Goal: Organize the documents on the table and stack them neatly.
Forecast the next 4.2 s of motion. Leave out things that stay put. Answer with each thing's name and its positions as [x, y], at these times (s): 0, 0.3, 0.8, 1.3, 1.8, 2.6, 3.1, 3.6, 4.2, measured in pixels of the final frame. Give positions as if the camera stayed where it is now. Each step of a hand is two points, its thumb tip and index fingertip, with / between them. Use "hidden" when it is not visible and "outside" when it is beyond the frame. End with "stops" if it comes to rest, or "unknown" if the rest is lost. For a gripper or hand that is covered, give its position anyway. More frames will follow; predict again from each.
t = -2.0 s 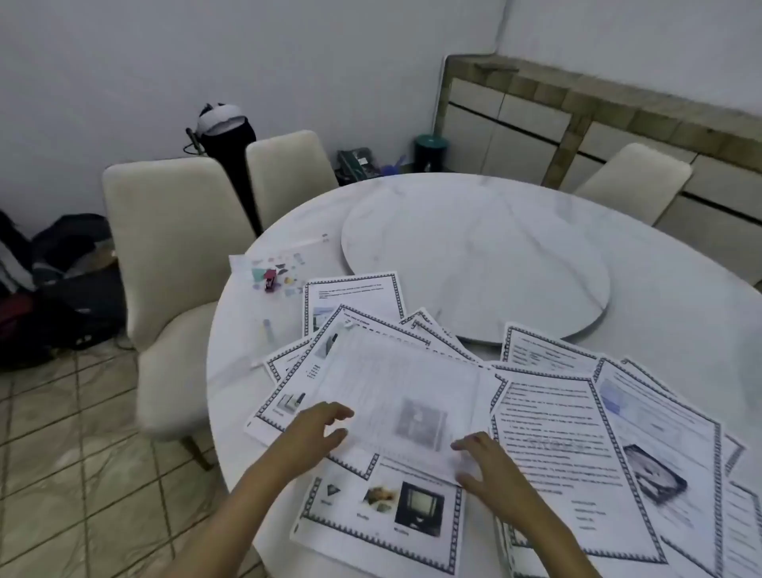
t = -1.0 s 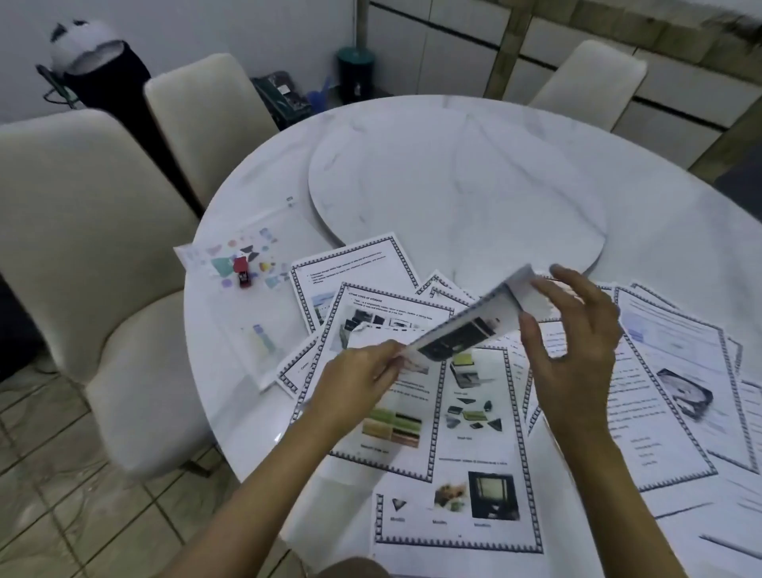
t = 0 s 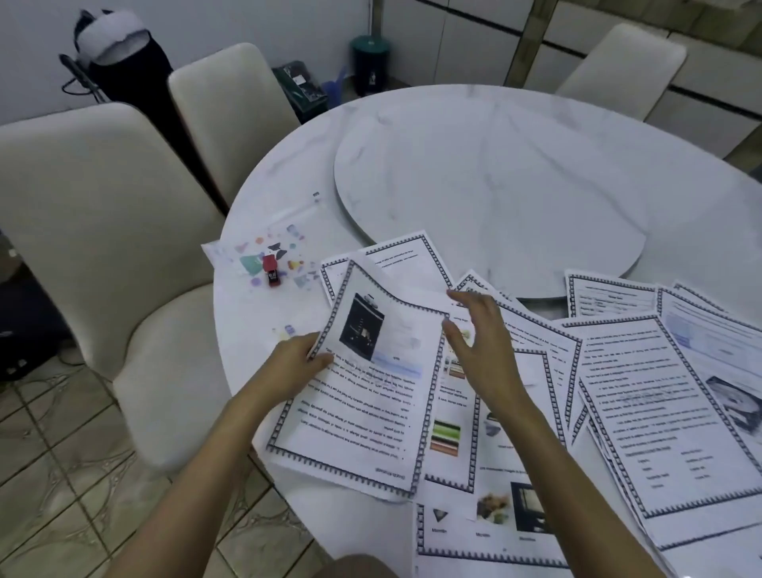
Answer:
printed sheet with black monitor picture: [361, 381] [378, 428] [431, 395] [487, 374] [482, 378] [528, 372] [429, 386] [460, 363] [622, 384]
printed sheet with cartridge photos and colored stripes: [449, 423] [449, 423] [449, 423] [449, 423] [420, 406] [439, 407] [407, 508] hidden hidden
left hand: [332, 350]/[337, 343] [373, 361]/[374, 355] [346, 302]/[349, 293] [353, 362]/[337, 345] [368, 369]/[351, 348] [361, 360]/[361, 350] [368, 371]/[355, 349] [394, 357]/[401, 340] [430, 462]/[406, 435]
right hand: [446, 318]/[446, 289] [394, 337]/[387, 306] [496, 356]/[499, 370] [551, 398]/[550, 400] [543, 401]/[540, 415] [583, 405]/[571, 410] [492, 405]/[482, 404] [514, 383]/[502, 377] [679, 409]/[666, 403]

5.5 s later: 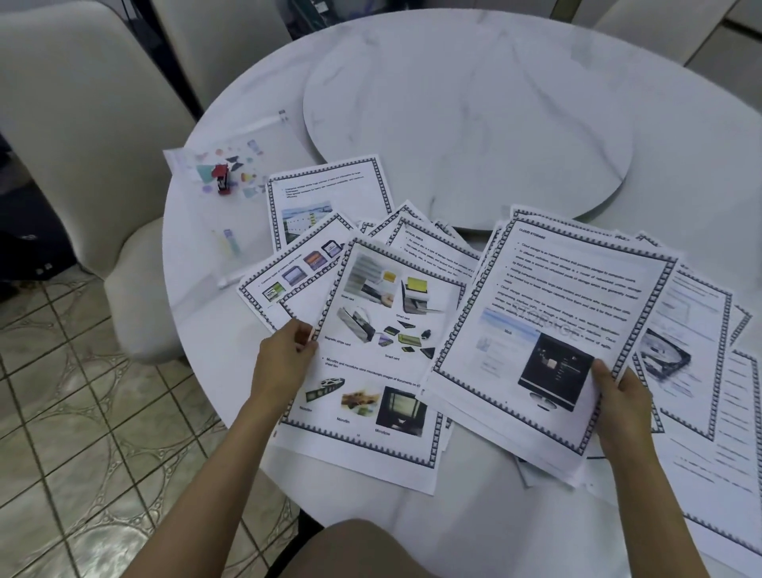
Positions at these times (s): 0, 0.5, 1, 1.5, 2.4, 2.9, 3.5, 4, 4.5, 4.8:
printed sheet with black monitor picture: [550, 334] [540, 337] [387, 347] [390, 320] [383, 322] [434, 326] [566, 353] [572, 362] [553, 356] [511, 351]
printed sheet with card reader and microfilm photos: [375, 354] [360, 341] hidden hidden hidden hidden hidden hidden hidden hidden
printed sheet full of text: [435, 250] [435, 250] [435, 250] [435, 250] [435, 250] [435, 250] [435, 250] [435, 250] [412, 310] [400, 303]
left hand: [312, 339]/[311, 334] [299, 320]/[302, 311] [319, 317]/[325, 323] [328, 295]/[335, 277] [326, 301]/[336, 282] [336, 307]/[347, 303] [357, 294]/[349, 280] [375, 316]/[352, 288] [368, 316]/[353, 292] [379, 303]/[376, 304]
right hand: [597, 358]/[591, 356] [582, 360]/[576, 356] [442, 347]/[436, 348] [452, 326]/[446, 336] [446, 330]/[447, 329] [498, 322]/[487, 323] [633, 376]/[620, 372] [637, 385]/[625, 381] [618, 376]/[609, 369] [579, 367]/[567, 363]

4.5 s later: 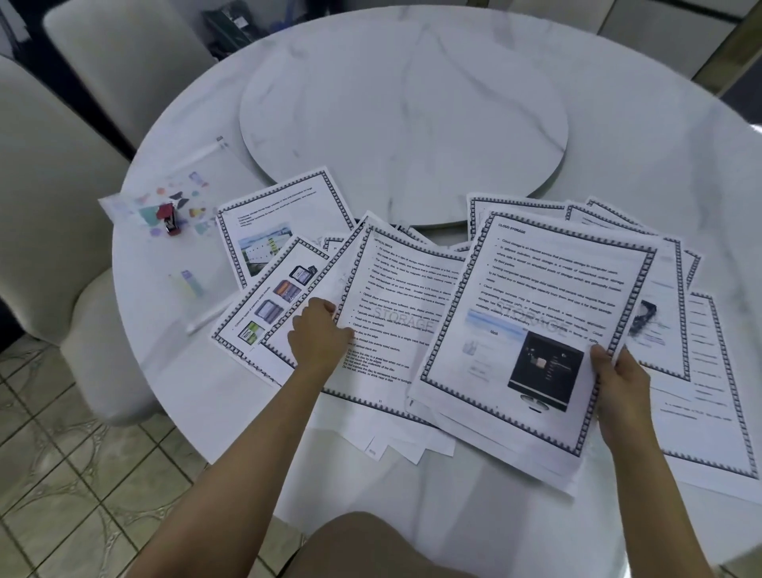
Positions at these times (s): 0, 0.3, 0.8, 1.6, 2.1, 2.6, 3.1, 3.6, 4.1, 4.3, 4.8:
printed sheet with black monitor picture: [533, 334] [494, 337] [406, 324] [345, 341] [320, 296] [456, 320] [509, 350] [474, 354] [393, 355] [375, 347] [378, 295]
printed sheet with blue table: [331, 281] [331, 281] [331, 281] [331, 281] [331, 281] [331, 281] [359, 322] [353, 348] hidden hidden hidden
left hand: [348, 331]/[329, 310] [356, 317]/[354, 317] [352, 313]/[353, 294] [285, 319]/[290, 303] [259, 281]/[271, 265] [288, 286]/[296, 276] [320, 287]/[315, 264] [338, 292]/[341, 295] [326, 306]/[333, 303] [323, 309]/[318, 286] [320, 262]/[328, 241]
right hand: [596, 340]/[586, 336] [559, 339]/[547, 338] [477, 326]/[472, 333] [421, 349]/[412, 350] [393, 321]/[380, 322] [508, 332]/[498, 334] [563, 368]/[561, 361] [530, 365]/[526, 359] [449, 355]/[443, 348] [431, 351]/[426, 346] [435, 328]/[426, 319]

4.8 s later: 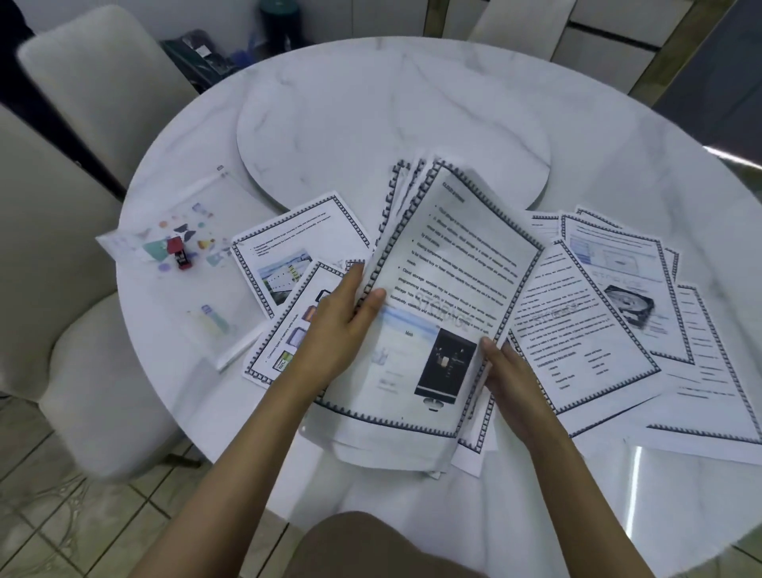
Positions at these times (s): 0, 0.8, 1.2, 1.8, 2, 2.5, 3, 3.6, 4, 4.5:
printed sheet with black monitor picture: [429, 312] [522, 364] [547, 365] [569, 369] [556, 370] [464, 358] [422, 337] [394, 346] [511, 347] [554, 356]
mostly blank sheet with STORAGE watermark: [476, 435] [476, 435] [476, 435] [435, 354] [440, 356] [385, 336] hidden hidden hidden hidden
printed sheet with memory card pictures: [298, 328] [298, 328] [298, 328] [298, 328] [298, 328] [298, 328] [298, 328] [298, 328] [298, 328] [365, 328]
left hand: [383, 285]/[380, 264] [273, 332]/[273, 320] [337, 329]/[336, 318] [391, 315]/[382, 304] [403, 322]/[396, 340] [370, 340]/[363, 340] [369, 328]/[377, 311] [310, 325]/[320, 318] [363, 303]/[371, 291] [387, 318]/[401, 287]
right hand: [481, 339]/[467, 331] [583, 368]/[575, 366] [605, 380]/[599, 373] [635, 383]/[626, 378] [622, 377]/[612, 369] [526, 354]/[515, 349] [477, 341]/[468, 344] [451, 352]/[442, 346] [563, 379]/[555, 371] [599, 396]/[596, 387]

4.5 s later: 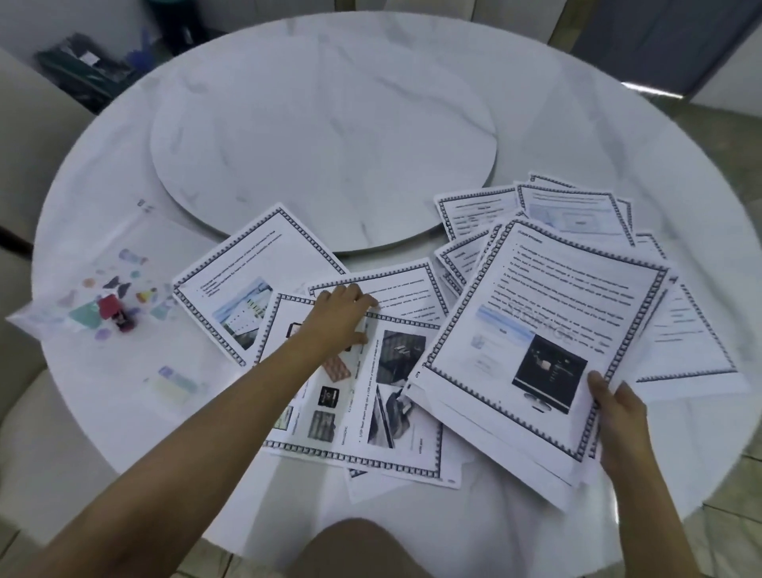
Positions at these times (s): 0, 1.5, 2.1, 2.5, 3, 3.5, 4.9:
printed sheet with black monitor picture: [542, 337] [533, 295] [386, 333] [394, 334] [427, 297] [328, 368] [525, 287]
printed sheet with memory card pictures: [355, 387] [335, 440] [298, 461] [310, 465] [291, 423] [205, 369] hidden
printed sheet half filled with bullet text: [399, 298] [399, 298] [399, 298] [399, 298] [399, 298] [399, 298] [400, 386]
left hand: [367, 334]/[375, 297] [276, 394]/[267, 367] [215, 490]/[197, 486] [263, 451]/[273, 445] [230, 406]/[237, 384] [244, 369]/[261, 367] [323, 364]/[306, 352]
right hand: [592, 371]/[586, 359] [571, 336]/[569, 318] [437, 332]/[431, 320] [446, 343]/[439, 335] [469, 319]/[466, 314] [384, 347]/[373, 350] [578, 295]/[571, 285]

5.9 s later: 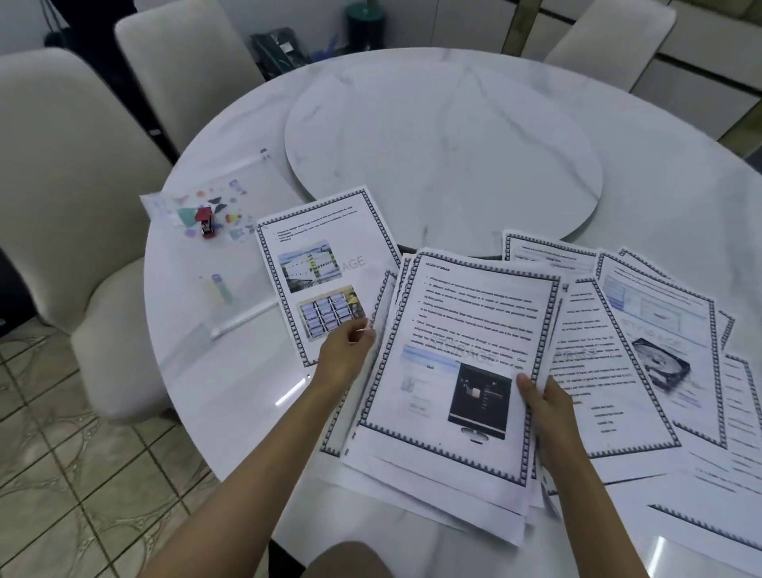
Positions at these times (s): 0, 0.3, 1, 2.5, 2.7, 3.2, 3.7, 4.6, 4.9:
printed sheet with black monitor picture: [462, 369] [426, 381] [393, 330] [477, 353] [471, 340] [447, 313] [423, 334] [427, 284] [414, 245]
printed sheet with two colorful screenshots: [327, 277] [327, 277] [327, 277] [353, 314] [355, 348] hidden hidden hidden hidden
left hand: [372, 327]/[370, 319] [371, 333]/[374, 329] [333, 289]/[344, 276] [304, 280]/[311, 279] [317, 303]/[317, 307] [360, 271]/[373, 277] [366, 309]/[372, 294] [301, 273]/[321, 267] [313, 254]/[335, 262]
right hand: [519, 373]/[514, 362] [485, 379]/[478, 372] [458, 336]/[453, 329] [534, 354]/[532, 346] [528, 336]/[528, 342] [508, 331]/[505, 318] [489, 343]/[483, 330] [476, 301]/[484, 293] [472, 274]/[471, 269]

